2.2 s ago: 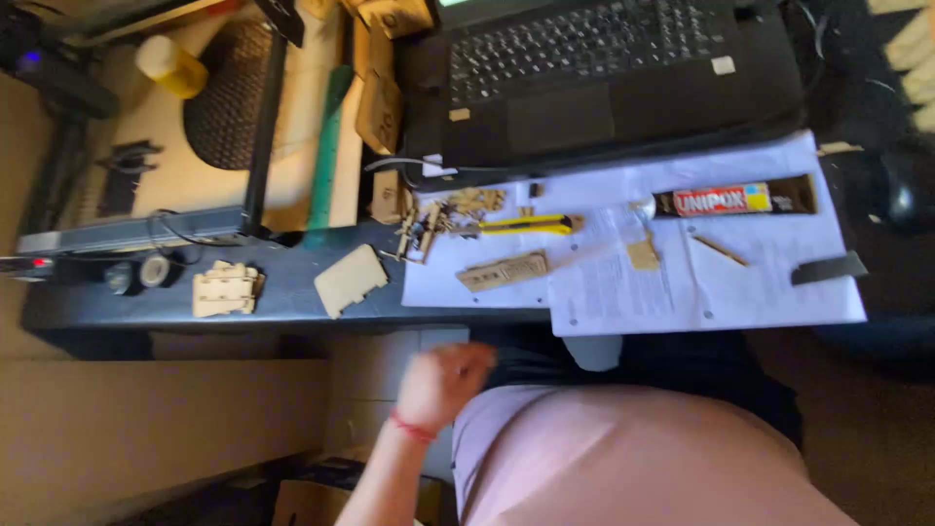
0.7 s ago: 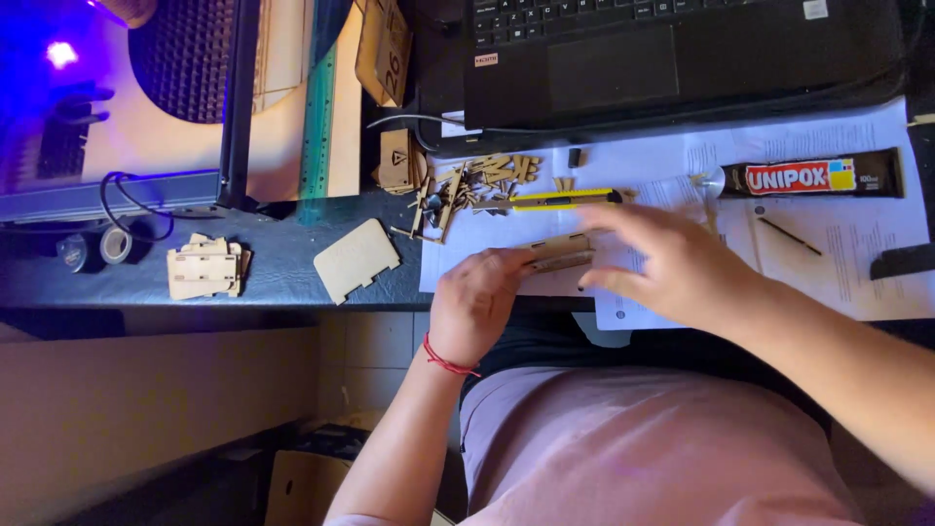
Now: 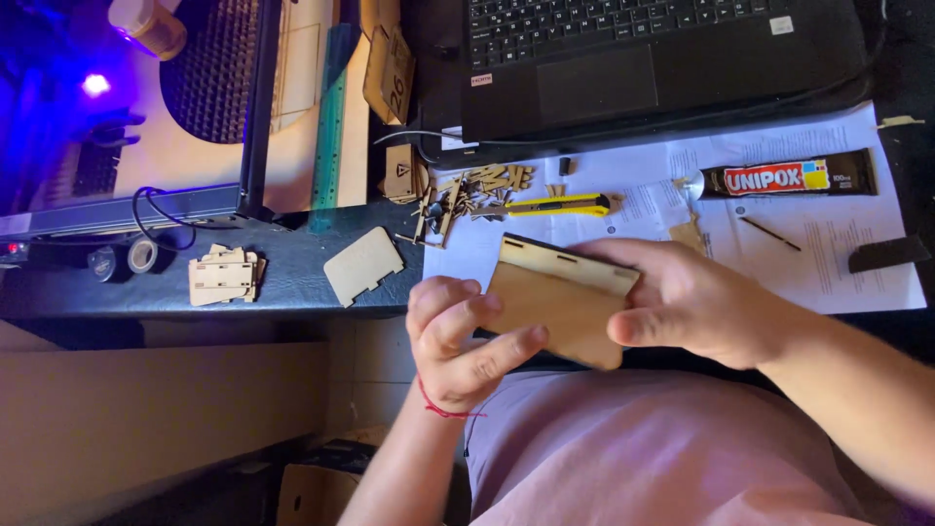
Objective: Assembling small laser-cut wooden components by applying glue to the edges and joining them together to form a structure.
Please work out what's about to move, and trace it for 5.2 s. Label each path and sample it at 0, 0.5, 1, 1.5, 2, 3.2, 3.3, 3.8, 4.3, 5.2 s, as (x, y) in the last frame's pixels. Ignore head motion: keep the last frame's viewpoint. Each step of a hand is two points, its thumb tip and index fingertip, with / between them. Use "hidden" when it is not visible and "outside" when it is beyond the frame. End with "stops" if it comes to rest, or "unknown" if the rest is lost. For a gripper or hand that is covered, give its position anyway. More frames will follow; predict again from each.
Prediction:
slotted wooden base with upright panel: (562, 297) (569, 298) (563, 255) (526, 254) stops
engraved wooden panel with three tabs: (364, 266) (364, 266) (364, 266) (379, 249) (344, 276) (627, 281) (631, 280) (636, 286) (636, 287) (642, 290)
Unipox glue tube: (782, 178) (782, 178) (782, 178) (782, 178) (782, 178) outside outside (929, 260) (912, 247) (910, 245)
left hand: (519, 331)/(541, 335) (526, 367)/(480, 254) (531, 243)/(532, 231) (394, 257)/(389, 218) (342, 285)/(328, 283) (617, 293)/(616, 266) (621, 293)/(621, 264) (626, 300)/(626, 269) (628, 301)/(630, 272) (634, 305)/(635, 276)
right hand: (625, 326)/(548, 269) (641, 294)/(636, 325) (620, 322)/(604, 262) (676, 328)/(655, 288) (769, 231)/(758, 202) outside/(895, 182) (918, 276)/(871, 201) (798, 260)/(796, 227) (781, 250)/(782, 222) (795, 249)/(805, 236)

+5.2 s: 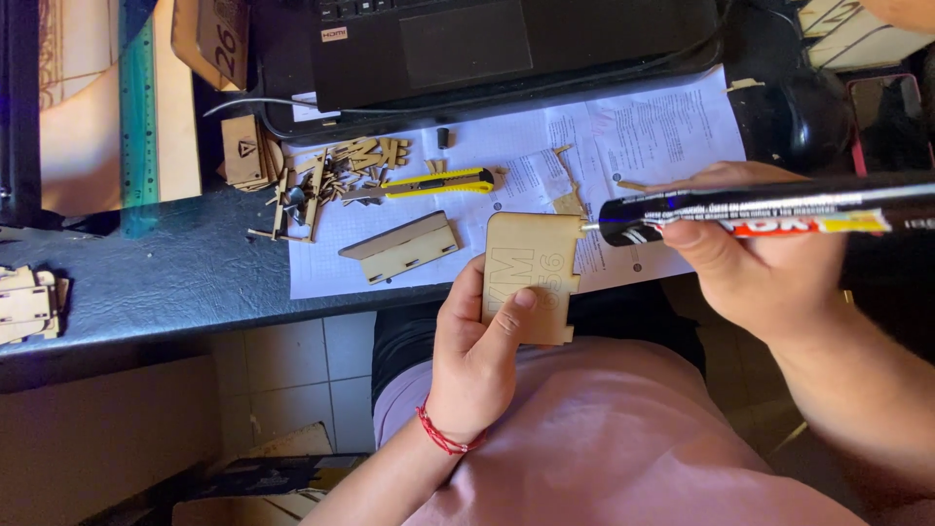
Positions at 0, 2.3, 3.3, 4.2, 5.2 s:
engraved wooden panel with three tabs: (530, 278) (540, 261) (549, 259) (461, 304) (480, 300)
Unipox glue tube: (767, 210) (833, 214) (828, 240) (687, 101) (662, 121)
left hand: (524, 295)/(524, 260) (532, 275)/(534, 258) (541, 273)/(543, 254) (452, 321)/(443, 285) (466, 313)/(469, 287)
right hand: (672, 222)/(679, 207) (768, 241)/(769, 231) (723, 250)/(745, 221) (645, 106)/(633, 128) (668, 150)/(658, 145)

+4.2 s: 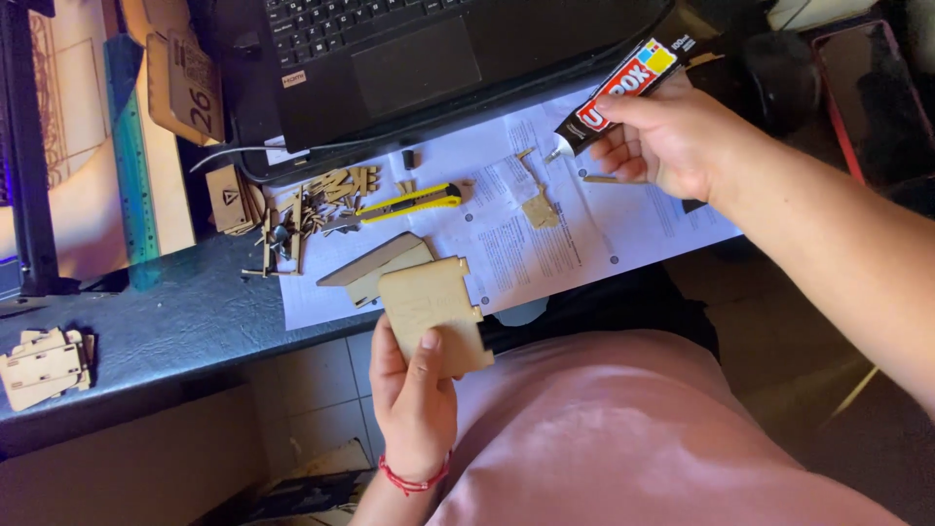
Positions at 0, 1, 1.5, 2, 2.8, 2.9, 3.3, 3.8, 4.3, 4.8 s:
engraved wooden panel with three tabs: (435, 317) (456, 311) (465, 279) (474, 273) (484, 272) (484, 271) (490, 264) (493, 259) stops
Unipox glue tube: (621, 94) (605, 117) stops
thin wooden stick: (614, 180) (614, 180) (567, 186) (537, 257) (553, 283) (567, 277) (570, 297) stops
left hand: (426, 336)/(418, 301) (443, 325)/(446, 299) (451, 296)/(449, 265) (459, 292)/(463, 266) (469, 290)/(475, 263) (470, 289)/(476, 265) (477, 282)/(481, 261) (481, 278)/(486, 259) stops
right hand: (596, 99)/(590, 122) (624, 140)/(616, 136) (586, 194)/(582, 182) (558, 247)/(548, 242) (580, 268)/(564, 263) (592, 267)/(574, 262) (595, 288)/(585, 285) stops

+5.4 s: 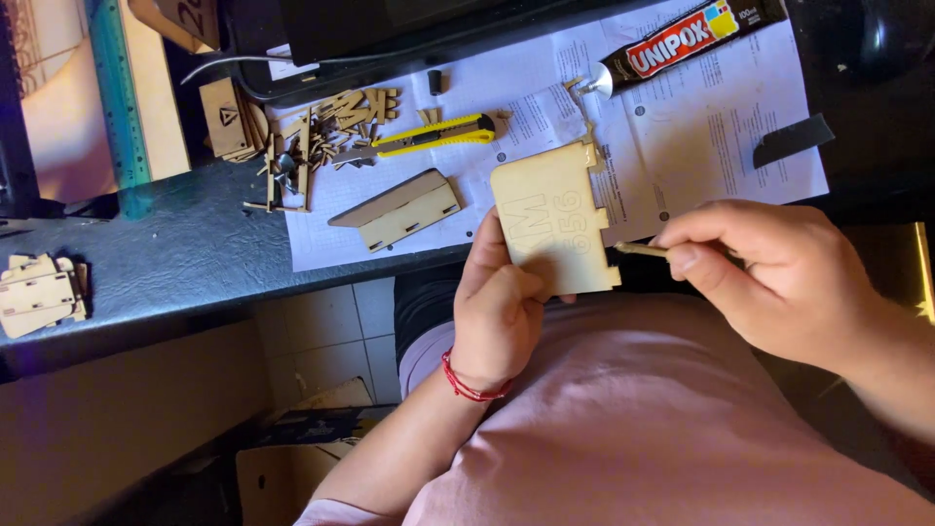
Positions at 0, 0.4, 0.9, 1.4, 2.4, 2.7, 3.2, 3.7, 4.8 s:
engraved wooden panel with three tabs: (552, 221) (550, 219) (541, 222) (535, 250) (554, 252) (564, 256) (567, 253) (567, 253) (535, 238)
thin wooden stick: (649, 250) (665, 262) (628, 279) (638, 287) (702, 236) (662, 206) (663, 206) (670, 190) (584, 99)
left hand: (537, 287)/(538, 204) (547, 292)/(532, 203) (543, 294)/(530, 210) (500, 231)/(532, 243) (536, 270)/(521, 269) (551, 273)/(536, 270) (555, 271)/(539, 272) (553, 272)/(536, 271) (514, 246)/(512, 242)
right hand: (680, 253)/(668, 240) (690, 266)/(678, 255) (651, 278)/(641, 274) (660, 286)/(641, 279) (733, 221)/(735, 218) (705, 189)/(696, 184) (703, 185)/(695, 186) (706, 172)/(701, 175) (615, 119)/(595, 116)

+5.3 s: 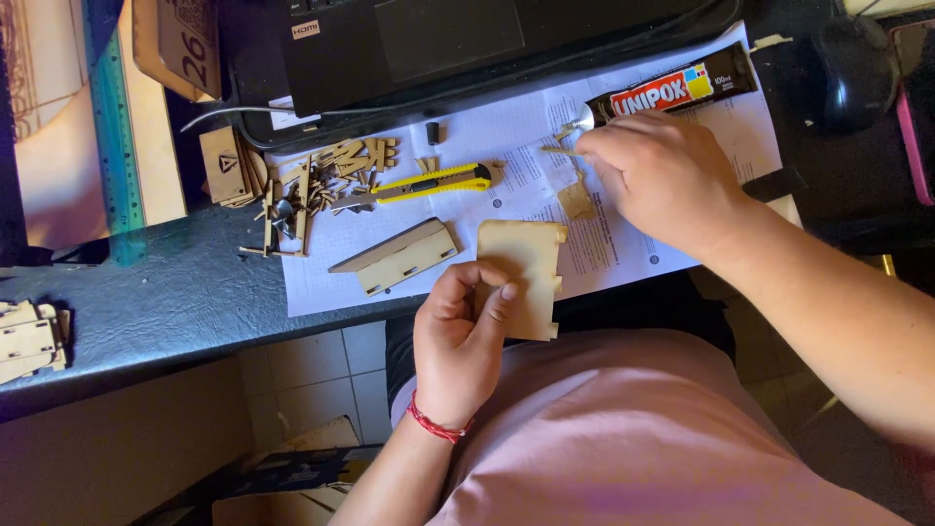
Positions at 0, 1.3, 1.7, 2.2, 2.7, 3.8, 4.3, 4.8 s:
engraved wooden panel with three tabs: (520, 279) (548, 258) (540, 259) (542, 263) (543, 264) (549, 265) (550, 262) (550, 254)
thin wooden stick: (564, 150) hidden (628, 251) (616, 260) (621, 258) (620, 250) (622, 258) (652, 256)
left hand: (502, 287)/(499, 284) (527, 280)/(527, 272) (524, 282)/(522, 282) (524, 290)/(523, 289) (526, 292)/(525, 292) (533, 293)/(531, 294) (533, 292)/(532, 290) (533, 280)/(531, 280)
right hand: (601, 152)/(578, 151) outside (671, 247)/(653, 236) (666, 246)/(641, 244) (671, 245)/(646, 243) (663, 225)/(638, 232) (661, 233)/(637, 240) (695, 248)/(672, 239)

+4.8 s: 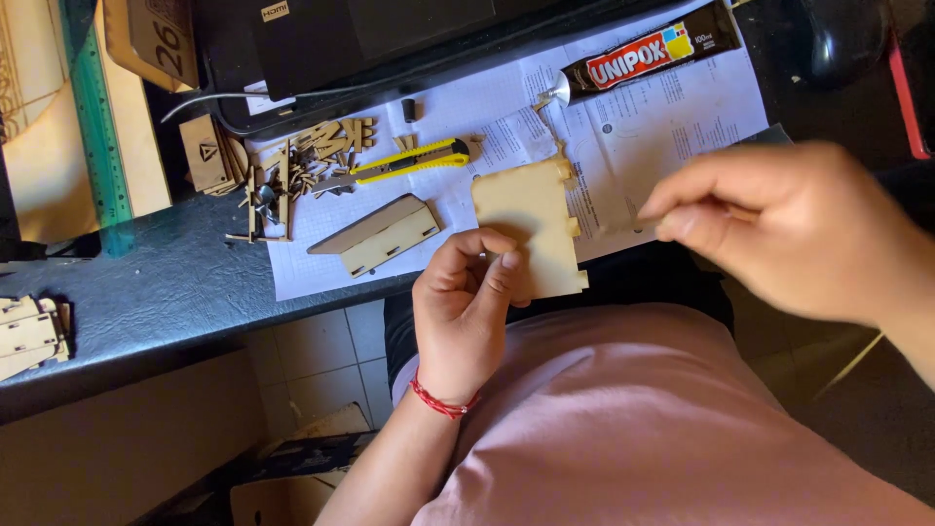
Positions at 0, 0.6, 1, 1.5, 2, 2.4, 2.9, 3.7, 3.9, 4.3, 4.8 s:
thin wooden stick: (631, 226) (611, 207) (608, 212) (628, 238) (609, 262) (614, 267) (610, 281) (617, 267) (615, 274) (616, 276) (638, 252)
right hand: (673, 216)/(651, 209) (653, 191)/(636, 192) (648, 199)/(627, 197) (667, 223)/(647, 222) (646, 250)/(627, 246) (654, 247)/(638, 250) (656, 260)/(638, 264) (653, 260)/(640, 256) (661, 257)/(643, 261) (674, 259)/(646, 263) (693, 232)/(672, 240)

